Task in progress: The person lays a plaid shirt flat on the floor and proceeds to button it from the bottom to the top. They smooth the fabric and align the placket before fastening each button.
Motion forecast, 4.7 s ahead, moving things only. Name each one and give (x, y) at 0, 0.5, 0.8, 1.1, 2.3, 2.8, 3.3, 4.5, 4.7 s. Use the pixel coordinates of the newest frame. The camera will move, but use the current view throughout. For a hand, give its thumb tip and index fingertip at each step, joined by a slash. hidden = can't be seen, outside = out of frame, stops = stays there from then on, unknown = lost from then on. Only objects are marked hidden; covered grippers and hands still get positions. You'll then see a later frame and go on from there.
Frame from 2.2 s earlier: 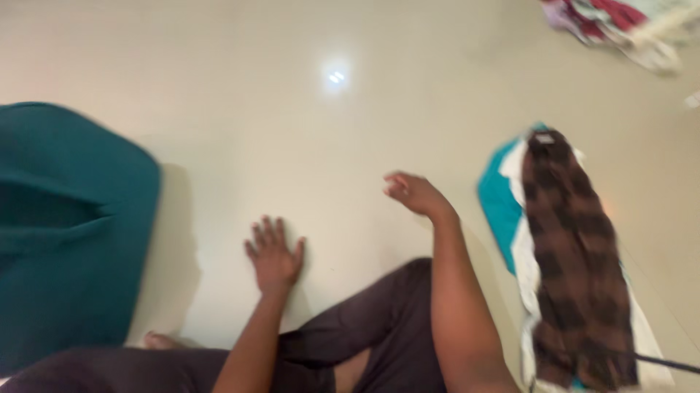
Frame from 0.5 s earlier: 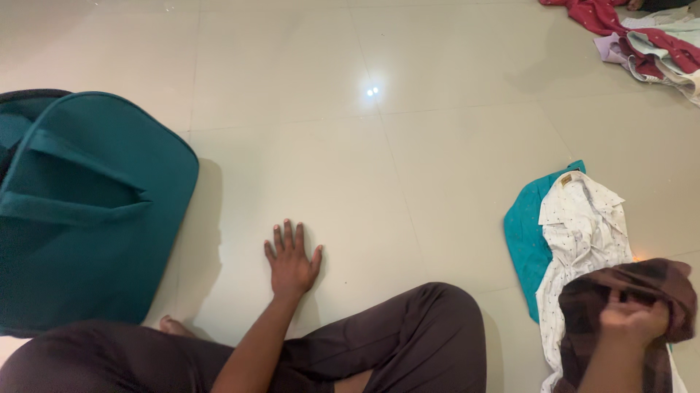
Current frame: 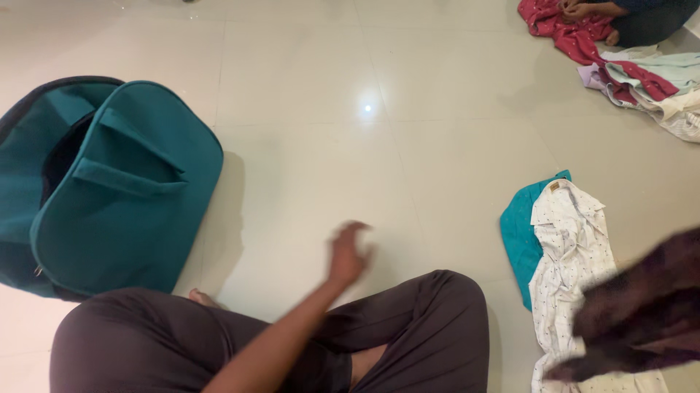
brown and black plaid shirt: (586, 294) (528, 268) (477, 292) (302, 153) (301, 166) (306, 165) stops
left hand: (373, 246)/(366, 227) (413, 285)/(392, 217) (339, 289)/(356, 264) (287, 227)/(260, 202) (300, 258)/(296, 224) (310, 260)/(295, 219) (303, 239)/(280, 215) (297, 229)/(293, 238) (280, 218)/(283, 223)

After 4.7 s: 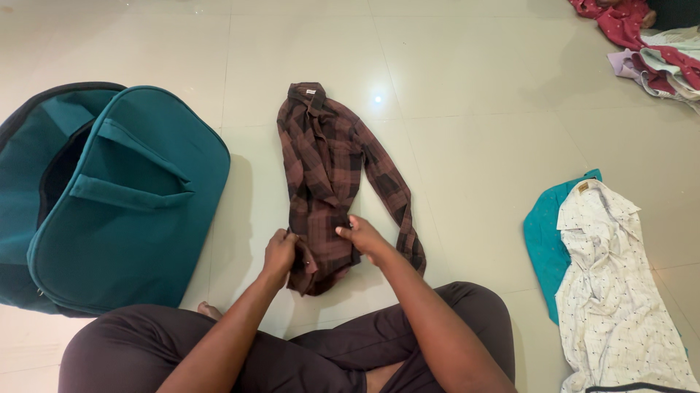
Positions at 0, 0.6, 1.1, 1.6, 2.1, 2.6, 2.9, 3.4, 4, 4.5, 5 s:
brown and black plaid shirt: (325, 183) (327, 182) (342, 180) (328, 182) (328, 187) (334, 192) (339, 203) (338, 216) (348, 217) (339, 216) (339, 215)
left hand: (293, 235)/(297, 240) (284, 228)/(291, 231) (230, 202)/(203, 199) (314, 222)/(309, 223) (313, 230)/(316, 232) (287, 229)/(290, 225) (272, 246)/(268, 238) (307, 264)/(296, 232) (308, 272)/(298, 237) (294, 237)/(281, 225) (288, 184)/(276, 182)
right hand: (337, 231)/(343, 219) (351, 218)/(361, 210) (378, 209)/(384, 206) (329, 249)/(339, 221) (332, 234)/(341, 231) (364, 219)/(365, 219) (401, 224)/(402, 230) (410, 212)/(419, 200) (375, 242)/(384, 204) (374, 264)/(375, 230) (355, 263)/(359, 233)

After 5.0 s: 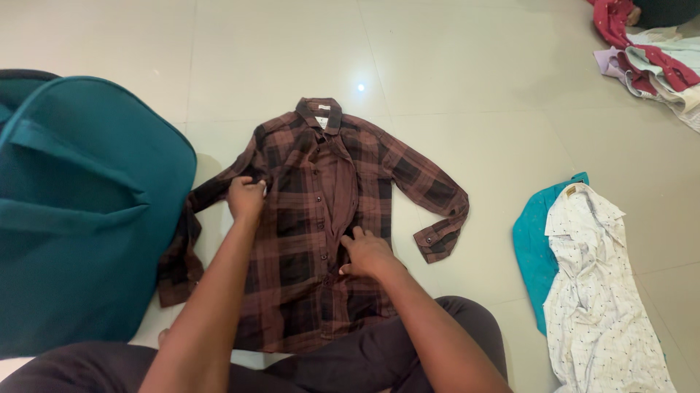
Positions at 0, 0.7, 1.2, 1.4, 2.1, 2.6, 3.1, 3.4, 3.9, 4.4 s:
brown and black plaid shirt: (323, 218) (312, 221) (310, 220) (311, 221) (309, 222) (312, 222) (311, 220) (312, 219) (311, 217) (311, 230)
left hand: (264, 182)/(249, 179) (251, 173)/(239, 154) (272, 194)/(256, 171) (273, 193)/(257, 171) (271, 195)/(256, 172) (270, 192)/(255, 169) (269, 192)/(254, 169) (269, 193)/(254, 170) (269, 192)/(254, 169) (261, 252)/(226, 233)
right hand: (342, 275)/(345, 240) (338, 264)/(343, 235) (343, 269)/(344, 229) (344, 270)/(344, 227) (352, 277)/(348, 230) (377, 234)/(385, 213) (403, 191)/(412, 174) (395, 180)/(402, 167) (364, 200)/(369, 187) (372, 220)/(383, 204)

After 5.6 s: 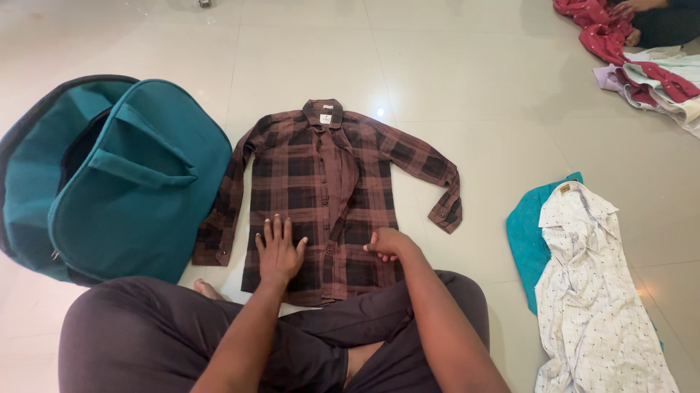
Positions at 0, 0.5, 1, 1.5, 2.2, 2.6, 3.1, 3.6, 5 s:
right hand: (365, 247)/(377, 249) (357, 235)/(369, 238) (356, 237)/(368, 240) (356, 238)/(367, 241) (333, 257)/(350, 258) (333, 259)/(348, 261) (334, 261)/(348, 262) (333, 260)/(347, 262) (386, 238)/(394, 232)

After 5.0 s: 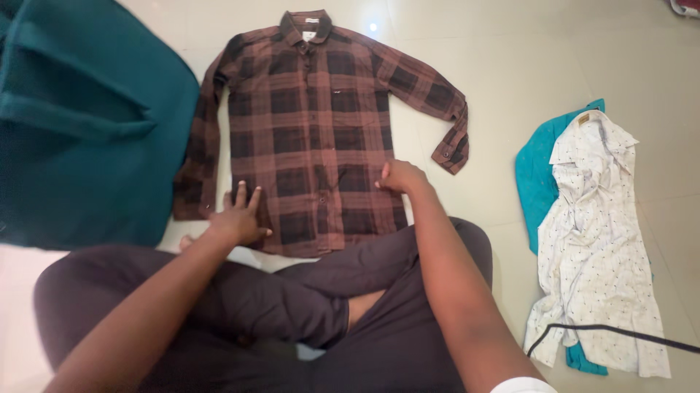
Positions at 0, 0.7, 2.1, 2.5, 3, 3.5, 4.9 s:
left hand: (270, 232)/(258, 187) (319, 203)/(315, 185) (320, 195)/(319, 191) (320, 195)/(319, 192) (321, 201)/(310, 190) (308, 202)/(303, 179) (290, 251)/(260, 190)
right hand: (379, 186)/(388, 179) (325, 211)/(336, 200) (330, 194)/(330, 195) (331, 191)/(332, 192) (329, 201)/(337, 192) (343, 212)/(341, 191) (377, 214)/(386, 162)

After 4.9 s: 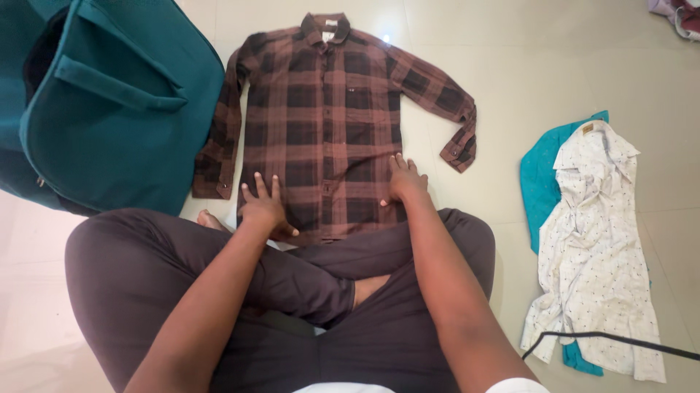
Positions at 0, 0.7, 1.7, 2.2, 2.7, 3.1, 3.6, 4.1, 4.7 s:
left hand: (298, 235)/(273, 176) (312, 229)/(281, 175) (312, 211)/(285, 158) (315, 203)/(295, 152) (323, 187)/(328, 183) (329, 193)/(335, 186) (330, 187)/(330, 184) (336, 193)/(332, 189) (333, 193)/(332, 192)
right hand: (383, 206)/(393, 156) (370, 197)/(387, 156) (349, 182)/(372, 147) (351, 187)/(372, 149) (343, 185)/(349, 185) (334, 199)/(345, 192) (344, 190)/(346, 191) stops

